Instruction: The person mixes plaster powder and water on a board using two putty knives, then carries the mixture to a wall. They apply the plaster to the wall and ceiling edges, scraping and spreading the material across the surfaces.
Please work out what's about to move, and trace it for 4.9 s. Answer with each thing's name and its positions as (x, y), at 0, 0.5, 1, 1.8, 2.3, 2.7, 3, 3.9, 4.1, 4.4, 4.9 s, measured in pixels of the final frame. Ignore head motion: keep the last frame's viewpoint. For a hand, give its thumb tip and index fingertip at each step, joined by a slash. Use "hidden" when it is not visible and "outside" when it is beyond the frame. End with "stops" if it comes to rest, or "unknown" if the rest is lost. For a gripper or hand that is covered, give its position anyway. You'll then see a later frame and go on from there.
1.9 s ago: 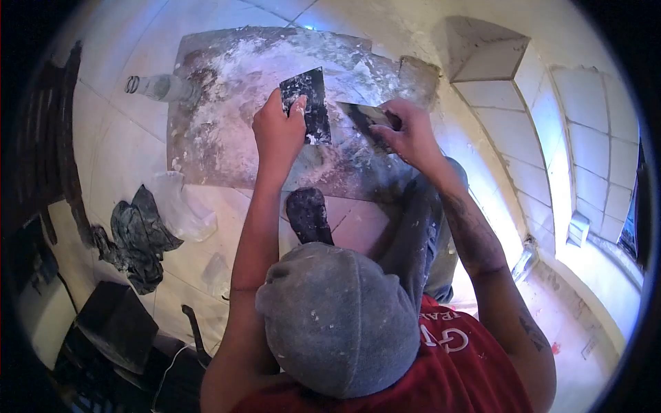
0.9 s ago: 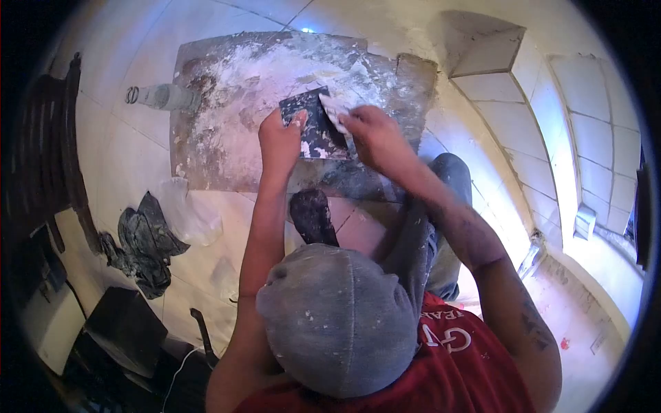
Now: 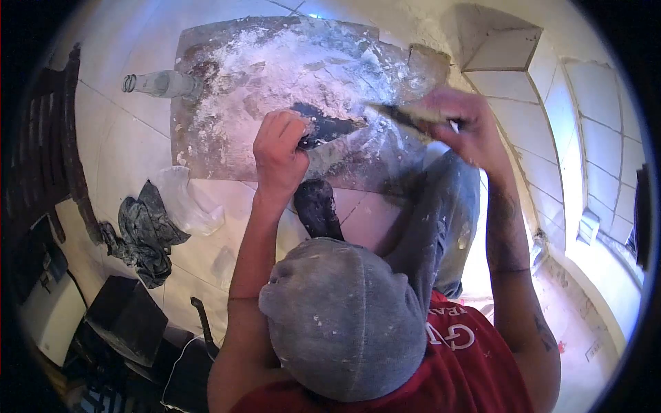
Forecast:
dark putty knife with white specks: (324, 127) (357, 150) (342, 101) (338, 184) (340, 185) (340, 185) (340, 185) (318, 129) (332, 106) (316, 107) (313, 117)
plaster-smeared metal putty knife: (408, 118) (365, 111) (366, 105) (365, 100) (345, 101) (356, 89) (334, 91) (369, 109) (357, 106) (361, 122) (373, 93)
left hand: (297, 134)/(301, 126) (337, 159)/(334, 154) (322, 113)/(319, 108) (333, 187)/(328, 180) (335, 185)/(330, 182) (336, 185)/(330, 182) (337, 186)/(330, 184) (311, 127)/(294, 131) (329, 110)/(310, 106) (304, 99)/(292, 99) (301, 108)/(290, 108)
right hand: (429, 131)/(416, 108) (377, 118)/(365, 109) (378, 134)/(371, 128) (360, 99)/(353, 97) (342, 97)/(343, 97) (339, 99)/(339, 99) (331, 68)/(332, 67) (363, 105)/(373, 92) (357, 113)/(361, 92) (372, 132)/(368, 121) (386, 89)/(380, 81)

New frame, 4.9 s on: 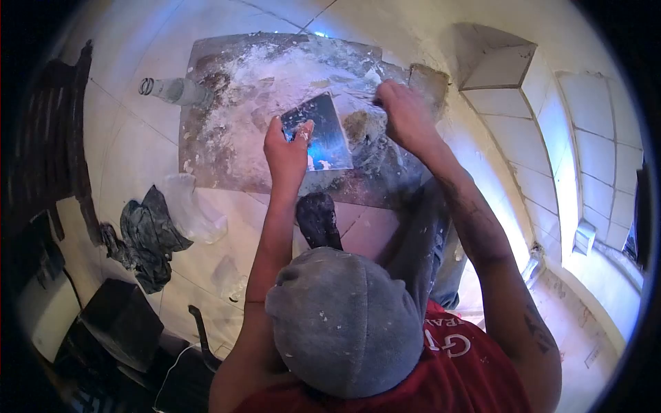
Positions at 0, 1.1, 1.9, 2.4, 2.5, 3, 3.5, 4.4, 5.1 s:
dark putty knife with white specks: (319, 132) (376, 107) (342, 133) (338, 175) (340, 187) (343, 139) (332, 169) (339, 206) (338, 205)
plaster-smeared metal putty knife: (376, 112) (364, 95) (368, 137) (373, 124) (365, 128) (381, 120) (417, 127) (348, 90) (359, 123)
left hand: (308, 123)/(298, 123) (357, 132)/(354, 119) (340, 151)/(340, 147) (330, 184)/(322, 179) (332, 191)/(324, 189) (337, 146)/(327, 142) (330, 163)/(317, 163) (334, 203)/(326, 202) (334, 203)/(324, 202)
right hand: (388, 107)/(382, 100) (383, 135)/(381, 132) (412, 160)/(391, 144) (386, 121)/(378, 115) (387, 137)/(382, 132) (390, 151)/(388, 148) (423, 117)/(428, 111) (365, 90)/(359, 73) (382, 117)/(363, 110)

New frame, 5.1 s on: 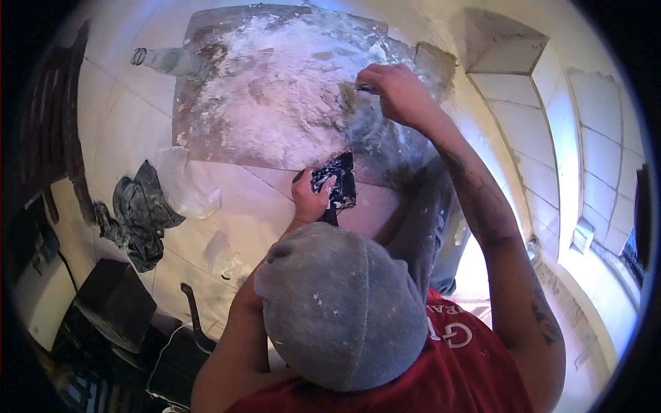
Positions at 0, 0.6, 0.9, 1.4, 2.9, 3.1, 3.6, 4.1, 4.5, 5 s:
dark putty knife with white specks: (336, 181) (337, 180) (336, 180) (336, 180) (333, 181) (336, 183) (337, 182) (338, 181) (321, 148) (342, 91)
plaster-smeared metal putty knife: (362, 95) (362, 103) (359, 103) (362, 74) (372, 89) (372, 76) (383, 99) (371, 105) (377, 111) (419, 74)
left hand: (332, 178)/(321, 177) (331, 178)/(321, 177) (332, 177)/(321, 178) (333, 177)/(322, 177) (327, 177)/(321, 176) (332, 179)/(323, 179) (333, 179)/(324, 179) (332, 177)/(322, 177) (309, 149)/(303, 147) (327, 88)/(332, 76)
right hand: (386, 91)/(366, 82) (372, 92)/(361, 92) (369, 91)/(359, 90) (353, 91)/(345, 90) (387, 82)/(374, 78) (401, 83)/(377, 73) (375, 110)/(363, 108) (381, 91)/(375, 90) (395, 104)/(383, 99) (417, 103)/(429, 64)

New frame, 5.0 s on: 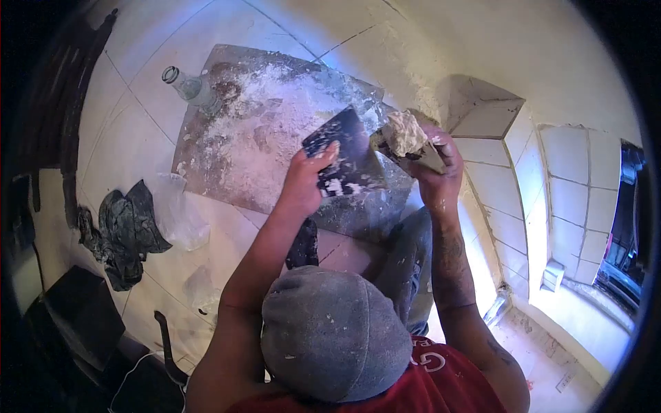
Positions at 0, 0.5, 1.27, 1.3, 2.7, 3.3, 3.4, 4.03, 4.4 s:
dark putty knife with white specks: (345, 154) (342, 158) (343, 136) (347, 139) (336, 109) (323, 96) (311, 95) (330, 149) (332, 138)
plaster-smeared metal putty knife: (411, 146) (386, 179) (390, 170) (390, 171) (342, 201) (332, 193) (358, 181) (375, 168) (408, 150)
left hand: (334, 149)/(337, 139) (336, 154)/(341, 141) (333, 136)/(332, 120) (333, 135)/(333, 119) (328, 108)/(324, 107) (317, 89)/(316, 92) (303, 88)/(302, 84) (322, 142)/(323, 134) (316, 135)/(317, 122)
right hand: (406, 170)/(420, 138) (381, 189)/(380, 167) (385, 184)/(385, 155) (385, 185)/(381, 157) (382, 209)/(358, 192) (374, 203)/(346, 186) (393, 202)/(369, 181) (386, 184)/(373, 156) (409, 179)/(419, 140)

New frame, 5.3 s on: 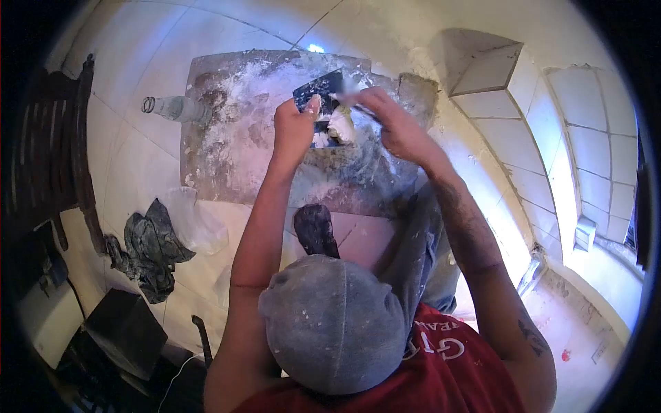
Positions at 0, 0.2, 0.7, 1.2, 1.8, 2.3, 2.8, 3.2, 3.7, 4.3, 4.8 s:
dark putty knife with white specks: (324, 107) (315, 96) (283, 100) (336, 208) (341, 208) (312, 195) (325, 138) (308, 125) (303, 128) (303, 118) (325, 132)
plaster-smeared metal putty knife: (349, 97) (330, 116) (374, 117) (378, 129) (339, 118) (360, 125) (361, 143) (391, 116) (349, 141) (402, 117) (389, 153)
left hand: (317, 97)/(320, 99) (310, 89)/(308, 94) (271, 94)/(271, 104) (329, 204)/(329, 203) (335, 207)/(335, 209) (301, 191)/(305, 190) (310, 132)/(317, 124) (288, 118)/(294, 112) (294, 117)/(298, 114) (286, 111)/(291, 104) (310, 127)/(314, 116)
right hand: (385, 128)/(352, 98) (359, 134)/(329, 117) (392, 133)/(364, 108) (366, 148)/(355, 146) (347, 104)/(332, 104) (373, 122)/(357, 117) (379, 154)/(356, 137) (404, 149)/(382, 112) (386, 156)/(353, 143) (405, 143)/(381, 108) (403, 165)/(378, 139)

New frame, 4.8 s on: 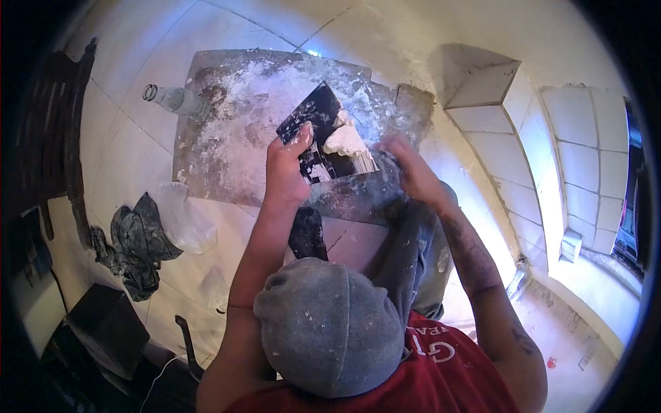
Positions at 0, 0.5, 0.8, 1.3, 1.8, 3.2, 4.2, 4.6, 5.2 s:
dark putty knife with white specks: (326, 135) (312, 133) (290, 111) (302, 110) (301, 121) (287, 102) (312, 114) (314, 119) (314, 112)
plaster-smeared metal putty knife: (386, 160) (334, 150) (352, 155) (384, 139) (327, 149) (325, 138) (402, 105) (356, 164) (401, 127)
left hand: (313, 129)/(317, 119) (307, 120)/(311, 123) (281, 101)/(284, 100) (284, 101)/(289, 96) (291, 111)/(293, 114) (278, 90)/(278, 93) (292, 104)/(298, 99) (293, 109)/(300, 101) (298, 106)/(303, 98)
right hand: (398, 173)/(376, 146) (363, 166)/(333, 147) (383, 161)/(344, 147) (393, 155)/(375, 125) (363, 166)/(326, 148) (370, 156)/(331, 140) (408, 125)/(399, 84) (394, 167)/(378, 143) (403, 165)/(410, 104)

